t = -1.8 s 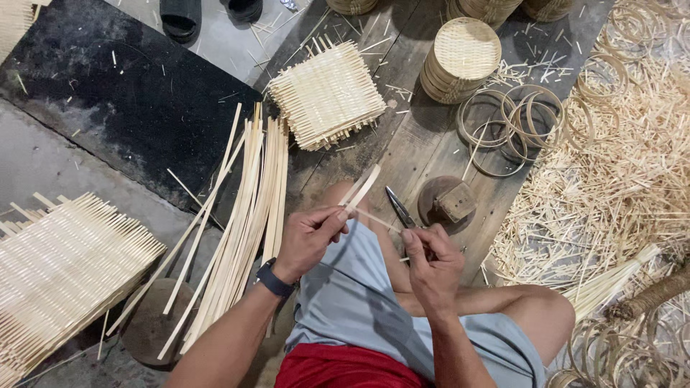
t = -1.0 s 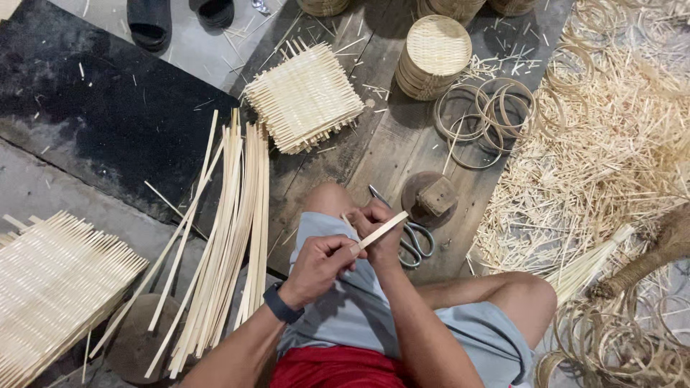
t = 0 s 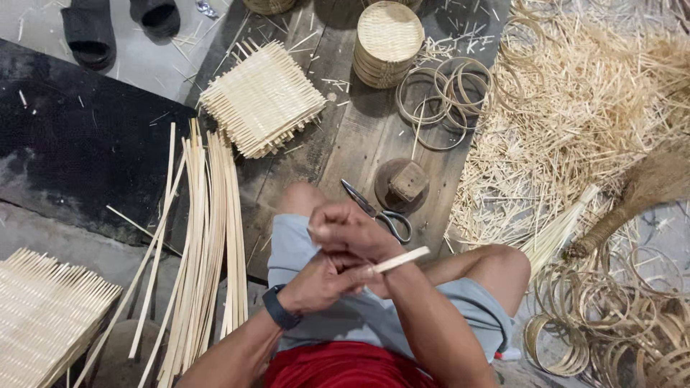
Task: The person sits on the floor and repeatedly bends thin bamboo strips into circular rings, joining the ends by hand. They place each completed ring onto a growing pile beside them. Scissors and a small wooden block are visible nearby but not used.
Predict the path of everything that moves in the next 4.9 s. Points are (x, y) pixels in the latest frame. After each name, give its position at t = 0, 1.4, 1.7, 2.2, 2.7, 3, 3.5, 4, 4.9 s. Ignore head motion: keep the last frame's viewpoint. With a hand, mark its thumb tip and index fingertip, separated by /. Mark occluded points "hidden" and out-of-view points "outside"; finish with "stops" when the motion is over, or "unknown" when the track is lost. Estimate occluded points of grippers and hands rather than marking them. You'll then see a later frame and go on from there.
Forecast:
flat bamboo strip: (395, 262) (346, 205) (364, 215) (365, 271) (333, 247) (303, 247) (334, 270) (338, 239) (328, 208)
thin bamboo binding strip: (321, 239) (366, 287) (365, 278) (363, 265) (345, 238) (335, 221) (309, 214) (318, 233) (336, 272)
left hand: (368, 271)/(374, 277) (329, 239)/(334, 227) (346, 236)/(345, 225) (330, 238)/(329, 240) (322, 231)/(325, 232) (323, 231)/(332, 234) (334, 232)/(339, 237) (309, 206)/(302, 211) (310, 227)/(309, 216)
right hand: (328, 225)/(326, 231) (349, 271)/(345, 265) (363, 229)/(349, 224) (336, 237)/(337, 231) (334, 241)/(334, 231) (354, 241)/(345, 240) (345, 237)/(350, 232) (376, 215)/(367, 210) (328, 274)/(345, 284)

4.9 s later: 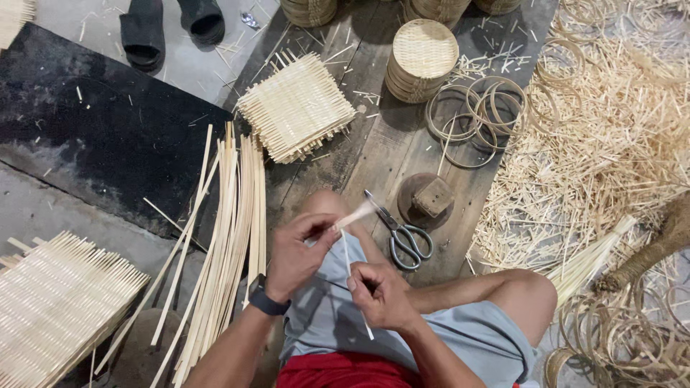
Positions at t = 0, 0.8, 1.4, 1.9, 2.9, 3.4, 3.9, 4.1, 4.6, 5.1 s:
flat bamboo strip: (354, 216) (318, 190) (359, 323) (367, 312) hidden hidden hidden hidden hidden hidden
flat bamboo strip: hidden hidden hidden hidden hidden hidden (368, 243) (325, 247) (327, 242) (316, 233)
thin bamboo binding strip: (356, 280) hidden hidden hidden hidden hidden hidden hidden (354, 246) (354, 237)
left hand: (334, 233)/(335, 222) (330, 234)/(330, 221) (354, 221)/(363, 263) (352, 222)/(364, 264) (244, 262)/(228, 265) unknown
right hand: (347, 282)/(363, 294) (417, 251)/(412, 246) (360, 275)/(361, 264) (367, 272)/(364, 262) (392, 219)/(386, 221) (402, 208)/(387, 197) (473, 204)/(491, 197) (445, 195)/(456, 183) (358, 237)/(343, 225) (350, 228)/(328, 225)

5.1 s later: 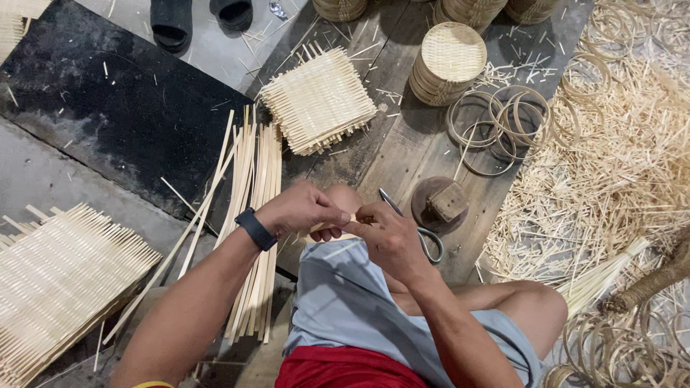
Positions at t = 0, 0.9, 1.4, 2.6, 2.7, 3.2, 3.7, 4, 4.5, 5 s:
flat bamboo strip: (332, 231) (364, 201) (361, 206) (403, 240) (422, 269) (371, 211) (429, 268) (360, 210) (369, 218) (364, 268)
thin bamboo binding strip: (370, 238) (371, 222) (363, 234) (377, 238) (389, 261) (381, 256) (373, 251) (369, 247) hidden hidden
left hand: (346, 217)/(339, 227) (346, 220)/(356, 228) (344, 227)/(353, 233) (377, 260)/(383, 268) (395, 281)/(399, 297) (375, 254)/(377, 250) (399, 280)/(397, 295) (365, 247)/(380, 233) (347, 234)/(344, 223) (336, 242)/(337, 238)
right hand: (366, 228)/(345, 223) (388, 224)/(389, 221) (374, 242)/(379, 243) (404, 227)/(400, 233) (375, 229)/(373, 234) (386, 262)/(384, 252) (389, 238)/(381, 248) (380, 256)/(378, 248) (342, 231)/(335, 226) (348, 231)/(346, 225)

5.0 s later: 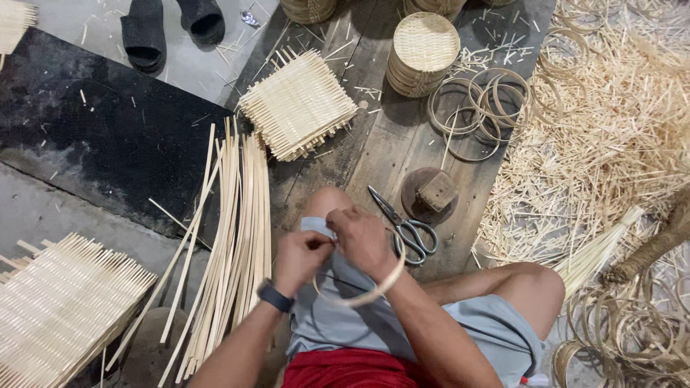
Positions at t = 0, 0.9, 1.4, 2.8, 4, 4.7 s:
metal scissors: (398, 222) (398, 222) (398, 222) (398, 222) (392, 259) (389, 271)
flat bamboo strip: (359, 266) (317, 247) (324, 266) (349, 214) (323, 186) (332, 199)
left hand: (329, 244)/(330, 240) (341, 236)/(347, 236) (344, 226)/(344, 238) (318, 232)/(319, 221) (314, 209)/(317, 209) (321, 213)/(323, 210)
right hand: (339, 232)/(336, 226) (352, 239)/(353, 236) (353, 238)/(355, 237) (329, 229)/(331, 246) (381, 269)/(398, 263) (379, 266)/(392, 261)

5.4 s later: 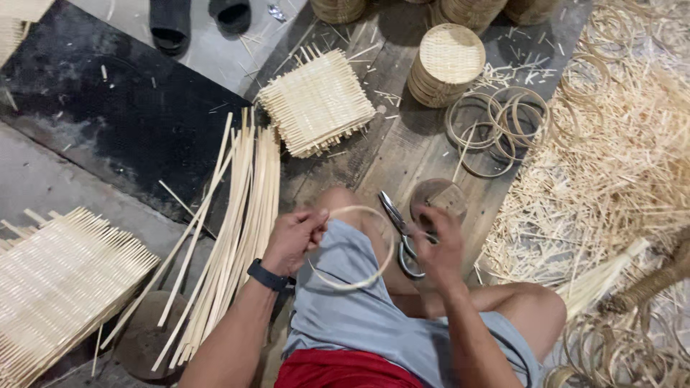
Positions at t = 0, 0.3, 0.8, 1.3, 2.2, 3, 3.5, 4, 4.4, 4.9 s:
flat bamboo strip: (350, 248) (362, 278) (372, 286) (367, 241) hidden hidden hidden hidden hidden hidden
flat bamboo strip: hidden hidden hidden hidden hidden (365, 228) (365, 230) (339, 248) (327, 238) (336, 245)
left hand: (325, 213)/(327, 224) (350, 214)/(353, 229) (352, 199)/(370, 239) (336, 189)/(327, 209) (249, 252)/(242, 257) (285, 276)/(285, 266) (223, 249)/(224, 241) (311, 221)/(322, 214) (334, 224)/(333, 233) (340, 237)/(335, 249)
right hand: (409, 222)/(419, 203) (357, 245)/(362, 234) (364, 242)/(364, 231) (413, 218)/(394, 230) (451, 203)/(443, 197) (397, 198)/(388, 189) (475, 201)/(504, 193) (381, 213)/(382, 204) (360, 240)/(336, 234) (348, 247)/(347, 238)

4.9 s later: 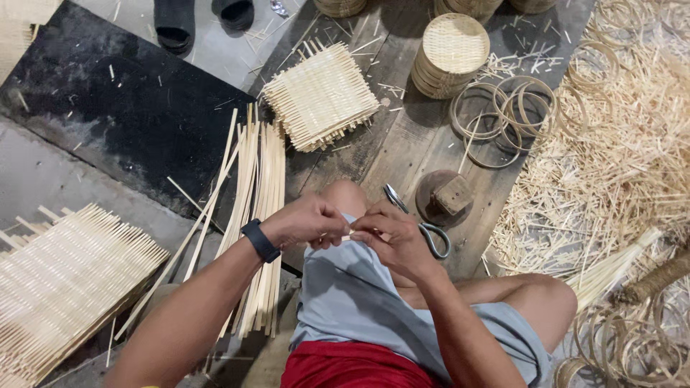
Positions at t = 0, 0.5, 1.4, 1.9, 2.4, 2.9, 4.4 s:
flat bamboo strip: (343, 235) (371, 238) (354, 252) (426, 235) (434, 220) (443, 243) (411, 205)
thin bamboo binding strip: hidden hidden hidden (549, 313) (431, 249) (417, 244) (398, 206)
left hand: (346, 227)/(341, 239) (341, 242)/(344, 252) (334, 252)/(333, 256) (400, 251)/(394, 260) (412, 241)/(418, 240) (414, 254)/(417, 263) (400, 240)/(403, 235)
right hand: (355, 237)/(354, 228) (442, 265)/(448, 251) (571, 334)/(566, 334) (522, 331)/(530, 324) (441, 258)/(443, 258) (423, 243)/(423, 239) (419, 241)/(420, 230)

